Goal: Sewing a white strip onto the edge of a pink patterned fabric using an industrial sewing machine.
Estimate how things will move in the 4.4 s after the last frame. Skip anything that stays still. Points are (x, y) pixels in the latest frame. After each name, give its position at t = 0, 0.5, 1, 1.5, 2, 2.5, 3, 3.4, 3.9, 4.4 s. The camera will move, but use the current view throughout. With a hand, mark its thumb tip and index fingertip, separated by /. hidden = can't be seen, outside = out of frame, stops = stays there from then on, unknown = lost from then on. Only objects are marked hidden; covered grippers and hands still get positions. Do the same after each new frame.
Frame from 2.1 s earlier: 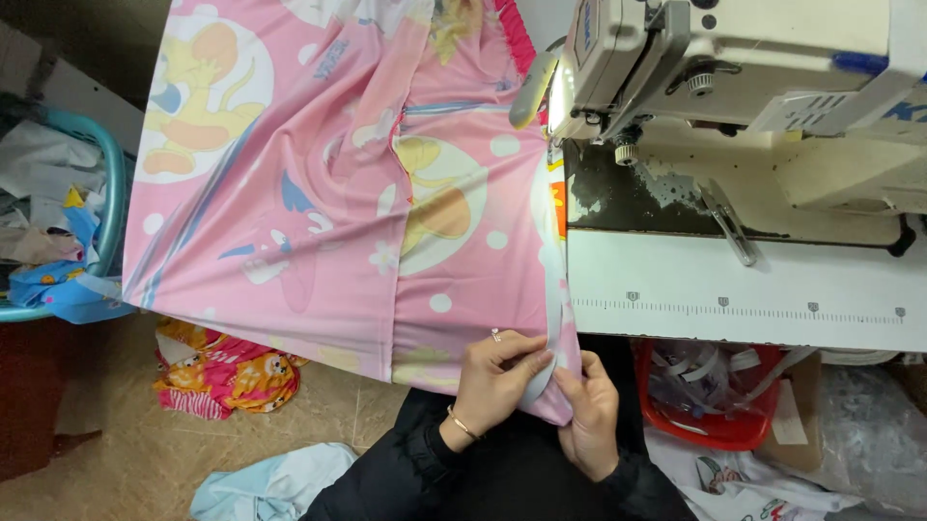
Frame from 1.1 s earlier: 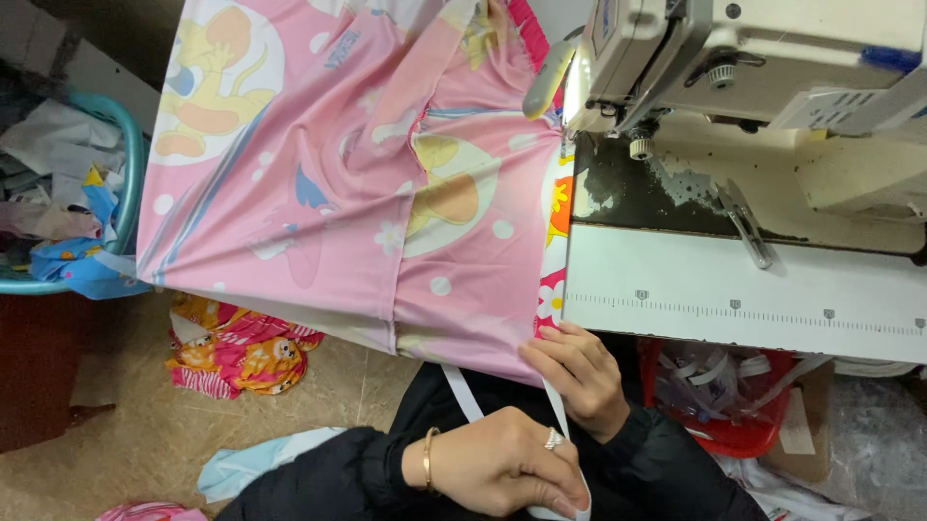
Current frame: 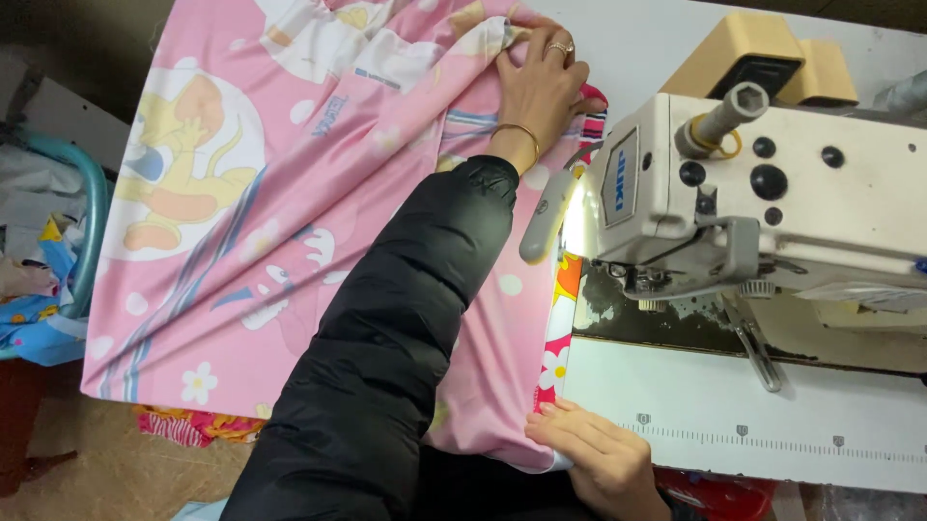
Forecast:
pink cartoon-print fabric: (340, 232) (333, 226) (321, 218) (315, 214) (308, 220) (317, 188) (379, 242) (363, 272) (409, 380) (378, 292)
white elastic strip: (559, 462) (554, 409) (544, 394) (525, 384) (518, 393) (554, 398) (578, 402) (520, 412) (664, 520) (584, 423)
left hand: (604, 103)/(575, 80) (610, 47)/(581, 30) unknown
right hand: (579, 432)/(533, 430) (591, 377)/(536, 361) (598, 347)/(538, 321) (506, 450)/(492, 398) (563, 347)/(546, 339) unknown

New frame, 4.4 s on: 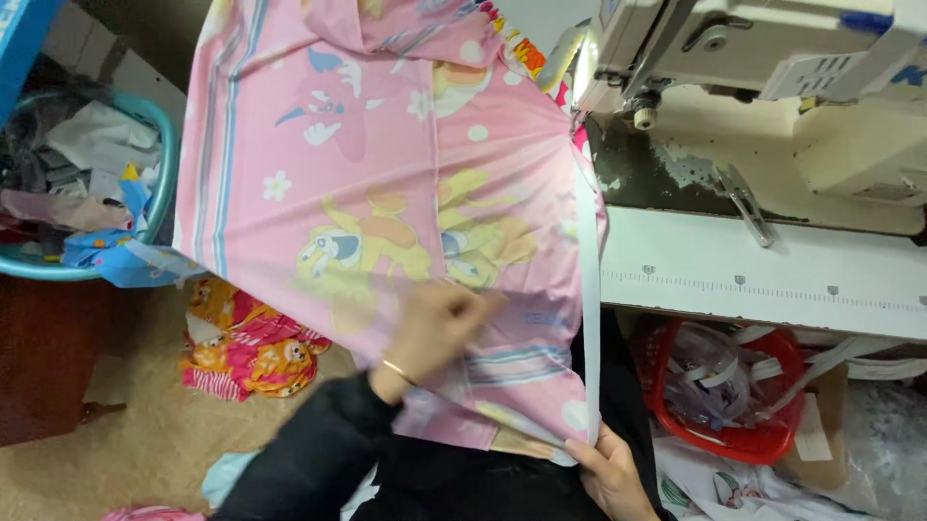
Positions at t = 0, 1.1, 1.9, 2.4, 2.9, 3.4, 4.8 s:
pink cartoon-print fabric: (406, 210) (405, 188) (400, 187) (374, 156) (381, 119) (382, 99) (426, 191)
white elastic strip: (591, 326) (622, 326) (615, 381) (560, 315) (528, 276) (559, 265) hidden
left hand: (486, 302)/(451, 315) (616, 361)/(626, 344) (604, 402)/(614, 409) (571, 116)/(565, 50) (596, 54)/(596, 51) (604, 11)/outside (489, 41)/(493, 17)
right hand: (566, 447)/(563, 415) (633, 340)/(637, 334) (615, 338)/(586, 326) (590, 334)/(570, 328) (575, 282)/(555, 280) (574, 234)/(551, 228) unknown

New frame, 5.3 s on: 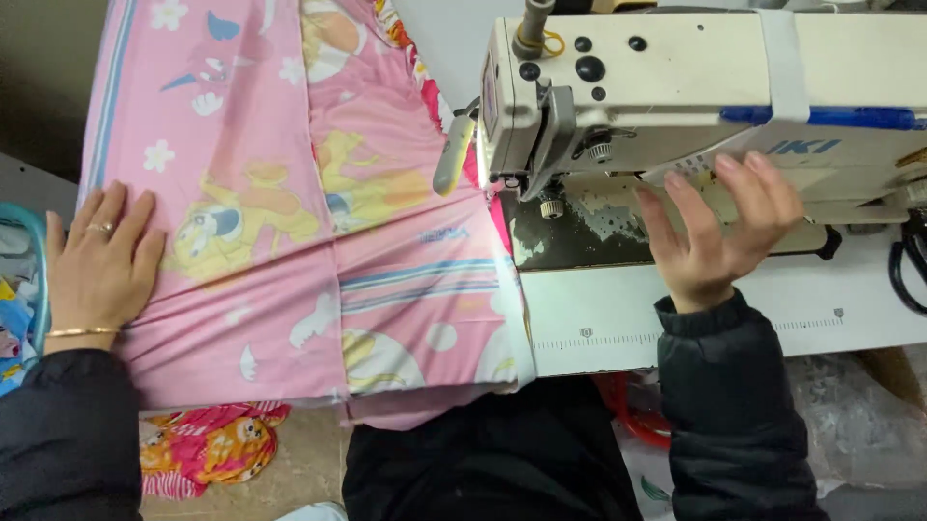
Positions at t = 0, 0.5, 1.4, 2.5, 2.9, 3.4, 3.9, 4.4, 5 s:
pink cartoon-print fabric: (311, 217) (296, 219) (283, 231) (267, 217) (267, 217) (285, 251) (301, 294) (303, 285) (301, 280)
white elastic strip: (514, 318) (514, 318) (514, 318) (514, 318) (514, 318) (514, 318) (521, 385) (519, 410) (525, 402)
bunch of white printed labels: (695, 166) (721, 149) (707, 153) (769, 154) (748, 153) (688, 172) stops
left hand: (159, 234)/(149, 196) (439, 376)/(446, 361) (492, 393)/(492, 385) (742, 164)/(758, 144) (718, 162)/(729, 156) (426, 417)/(426, 407) (440, 350)/(411, 295) (509, 386)/(521, 398) (525, 404)/(527, 388)
right hand: (643, 190)/(677, 178) (684, 151)/(718, 164) (661, 165)/(713, 143) (799, 154)/(809, 174) (771, 155)/(783, 158) (528, 367)/(542, 315) outside/(498, 519) (567, 473)/(510, 514) (543, 409)/(552, 390)

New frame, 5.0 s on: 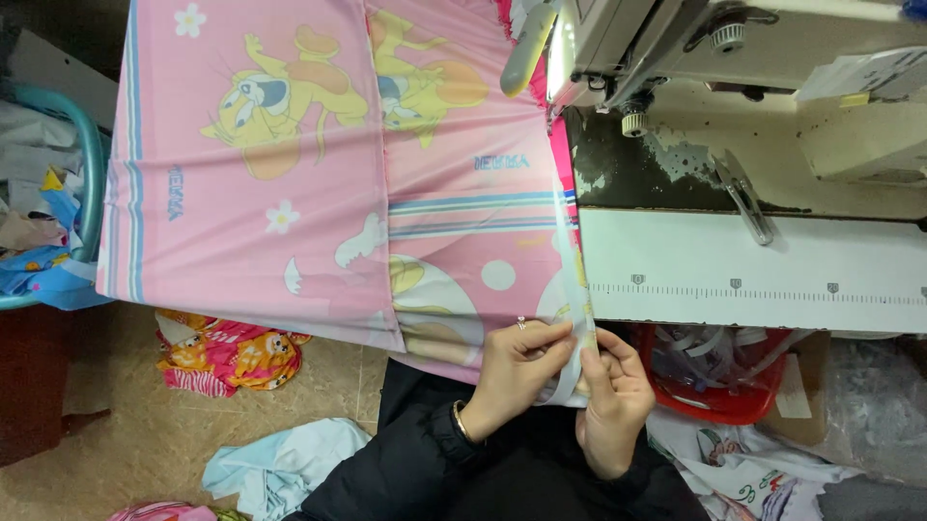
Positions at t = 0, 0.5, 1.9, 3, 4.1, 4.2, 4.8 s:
pink cartoon-print fabric: (355, 181) (352, 184) (324, 141) (328, 105) (392, 172) (375, 172) (340, 160)
white elastic strip: (575, 340) (575, 387) (535, 336) (509, 221) (613, 285) (624, 291) (561, 303)
left hand: (573, 343)/(576, 327) (576, 361)/(588, 344) (554, 29)/(553, 15) outside (363, 13)/outside (239, 48)/(234, 2) (575, 332)/(585, 333)
right hand: (589, 351)/(599, 334) (584, 350)/(590, 338) (556, 354)/(553, 338) (579, 194)/(533, 174) unknown

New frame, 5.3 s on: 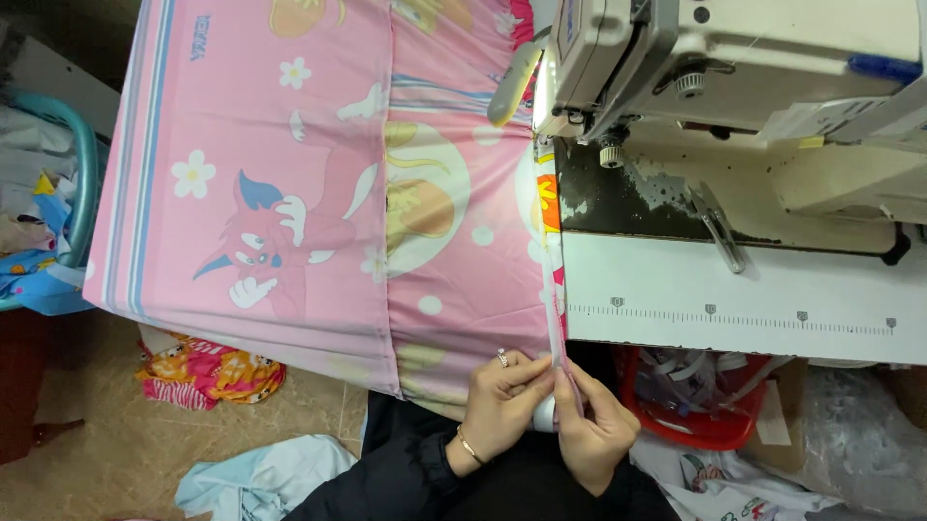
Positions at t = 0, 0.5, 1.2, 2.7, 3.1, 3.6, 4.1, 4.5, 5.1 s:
pink cartoon-print fabric: (340, 203) (333, 207) (306, 186) (319, 128) (326, 129) (350, 122) (369, 164) (368, 208) (361, 199)
white elastic strip: (555, 347) (540, 431) (550, 363) (529, 266) (532, 272) (547, 217) (572, 303) (568, 342) (553, 338)
left hand: (554, 376)/(558, 360) (553, 411)/(561, 408) (495, 119)/(499, 112) outside outside (204, 152)/(193, 113) (436, 130)/(465, 53) (151, 84)/(138, 67) (557, 376)/(563, 370)
right hand: (564, 374)/(571, 362) (579, 396)/(542, 370) (574, 389)/(550, 375) (565, 265)/(533, 253) (566, 237)/(540, 202) (554, 292)/(519, 287) (598, 409)/(559, 392) (543, 480)/(536, 466) (563, 359)/(547, 354)

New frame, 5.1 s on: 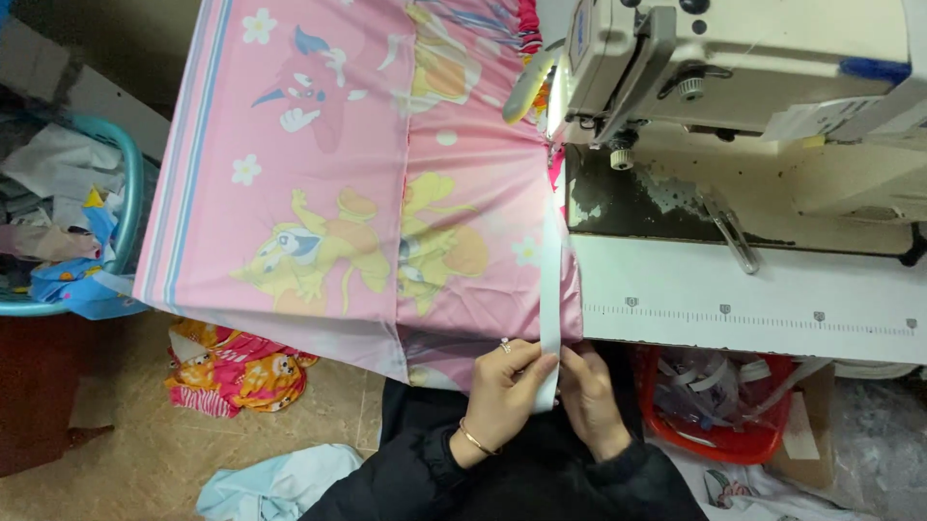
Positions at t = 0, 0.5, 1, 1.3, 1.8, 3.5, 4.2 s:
pink cartoon-print fabric: (369, 195) (362, 212) (361, 210) (348, 210) (343, 179) (355, 124) (350, 181)
white elastic strip: (550, 326) (555, 387) (538, 422) (555, 429) (553, 388) (537, 283) (532, 322)
left hand: (553, 358)/(559, 353) (561, 378)/(569, 366) (552, 400)/(558, 395) (530, 491)/(558, 507) (551, 139)/(544, 65) unknown
right hand: (561, 347)/(547, 343) (567, 379)/(576, 366) (582, 395)/(547, 365) (543, 386)/(530, 368) (590, 369)/(551, 366) (584, 226)/(542, 203) (480, 450)/(450, 436)

